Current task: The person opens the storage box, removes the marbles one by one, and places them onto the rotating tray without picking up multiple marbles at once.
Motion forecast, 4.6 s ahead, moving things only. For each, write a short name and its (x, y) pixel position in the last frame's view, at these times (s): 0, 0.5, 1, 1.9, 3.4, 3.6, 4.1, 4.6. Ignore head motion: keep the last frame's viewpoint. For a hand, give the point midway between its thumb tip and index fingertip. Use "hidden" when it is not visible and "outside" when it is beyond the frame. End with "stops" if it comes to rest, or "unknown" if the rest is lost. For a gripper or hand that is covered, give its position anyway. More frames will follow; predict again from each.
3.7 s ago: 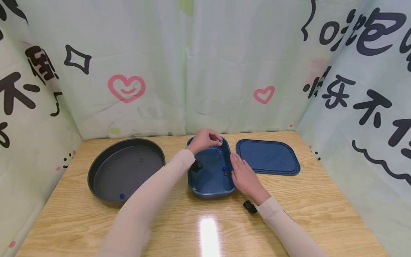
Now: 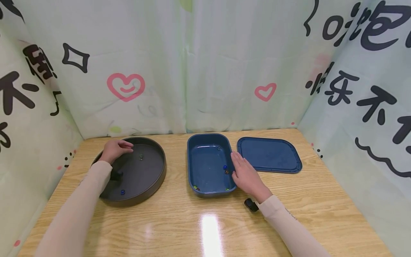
blue glass marble: (225, 168) (225, 168) (225, 168) (225, 166) (224, 156) (222, 155) (209, 151) (175, 145)
left hand: (141, 148) (176, 144) (216, 144) (231, 162) (229, 156) (228, 156) (215, 152) (183, 146)

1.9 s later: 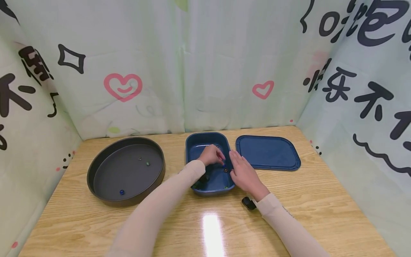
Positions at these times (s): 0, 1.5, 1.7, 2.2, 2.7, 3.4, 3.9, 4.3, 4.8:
blue glass marble: (223, 165) (222, 155) (220, 154) (206, 150) (172, 145) (148, 142) (133, 143) (127, 146) (125, 153)
left hand: (229, 160) (227, 155) (226, 155) (212, 151) (181, 146) (157, 142) (143, 144) (137, 146) (135, 152)

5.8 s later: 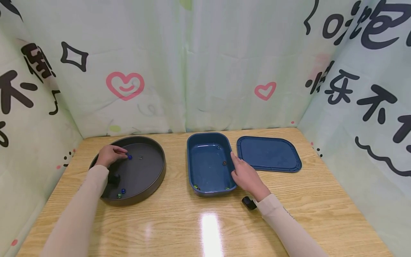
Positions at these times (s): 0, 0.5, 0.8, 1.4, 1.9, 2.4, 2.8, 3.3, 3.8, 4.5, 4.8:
red-swirled glass marble: (224, 163) (224, 163) (224, 163) (224, 163) (224, 163) (224, 163) (224, 163) (227, 165) (227, 165) (222, 158) (218, 155)
left hand: (135, 154) (137, 151) (143, 147) (181, 143) (219, 146) (230, 151) (231, 158) (230, 162) (231, 162) (226, 155) (220, 153)

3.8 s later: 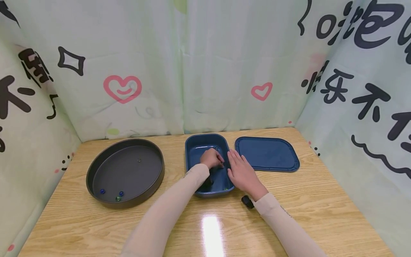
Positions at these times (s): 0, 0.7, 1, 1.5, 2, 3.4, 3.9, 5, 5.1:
red-swirled glass marble: (222, 165) (218, 157) (212, 153) (191, 147) (163, 141) (129, 153) (126, 156) hidden hidden
left hand: (229, 163) (224, 156) (218, 154) (200, 147) (172, 141) (136, 152) (134, 155) (141, 142) (146, 140)

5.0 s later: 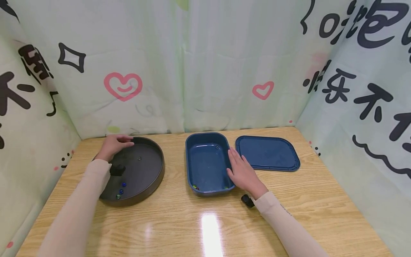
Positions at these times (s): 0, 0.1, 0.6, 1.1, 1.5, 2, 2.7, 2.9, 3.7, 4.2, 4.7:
teal glass marble: hidden hidden hidden hidden hidden (219, 150) (218, 153) (218, 153) (219, 140) (202, 134) (166, 130)
left hand: (141, 141) (146, 138) (185, 134) (214, 136) (222, 141) (225, 147) (226, 150) (226, 150) (225, 140) (210, 135) (175, 130)

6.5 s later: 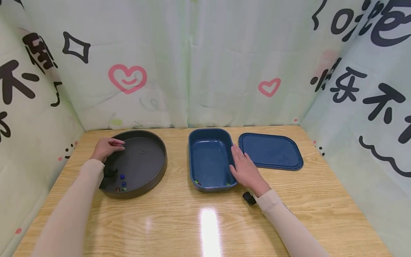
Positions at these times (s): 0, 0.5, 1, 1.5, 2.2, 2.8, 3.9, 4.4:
left hand: (132, 145) (134, 149) (135, 142) (156, 130) (132, 143) (111, 155) (104, 158) (98, 163)

